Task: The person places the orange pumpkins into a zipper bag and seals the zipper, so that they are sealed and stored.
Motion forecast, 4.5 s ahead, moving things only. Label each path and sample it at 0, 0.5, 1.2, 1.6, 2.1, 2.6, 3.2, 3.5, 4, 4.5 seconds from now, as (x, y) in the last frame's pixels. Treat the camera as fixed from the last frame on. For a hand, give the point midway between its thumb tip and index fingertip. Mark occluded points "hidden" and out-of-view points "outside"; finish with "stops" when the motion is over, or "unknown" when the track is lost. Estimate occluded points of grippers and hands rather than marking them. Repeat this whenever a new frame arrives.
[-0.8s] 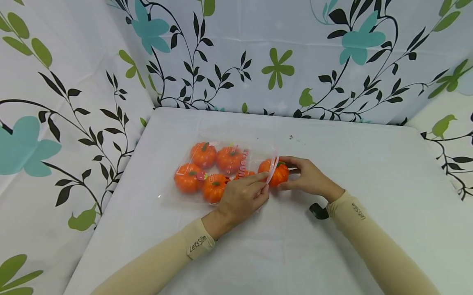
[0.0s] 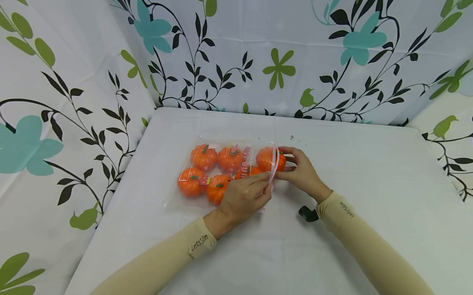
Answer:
orange toy pumpkin: (271, 161) (268, 158) (263, 162) (260, 159) (253, 157) (248, 154) stops
right hand: (271, 161) (271, 158) (270, 160) (269, 160) (266, 163) (260, 171) (263, 169) (260, 170) (258, 170) (265, 166)

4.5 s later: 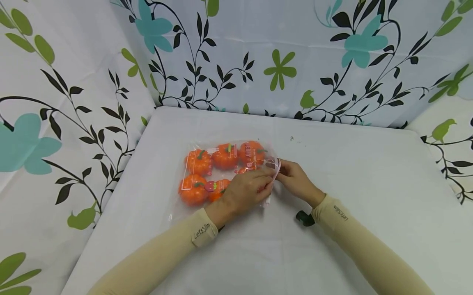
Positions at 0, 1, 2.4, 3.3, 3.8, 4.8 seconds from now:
left hand: (268, 183) (274, 182) (269, 213) (266, 206) stops
right hand: (265, 167) (292, 163) (271, 207) (270, 206) (268, 197) (269, 170)

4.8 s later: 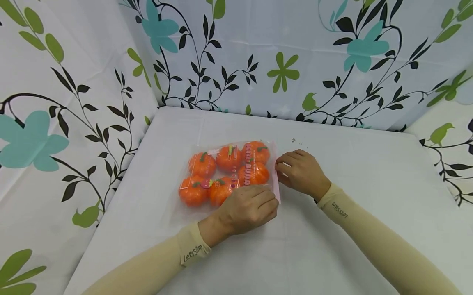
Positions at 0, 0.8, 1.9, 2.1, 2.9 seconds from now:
orange toy pumpkin: (256, 153) (256, 150) (281, 145) stops
clear zipper bag with pink print: (225, 176) (231, 177) (251, 160) stops
left hand: (271, 202) (279, 202) (284, 200) (286, 199) (288, 206)
right hand: (273, 170) (275, 150) (297, 150) (296, 147) (302, 148)

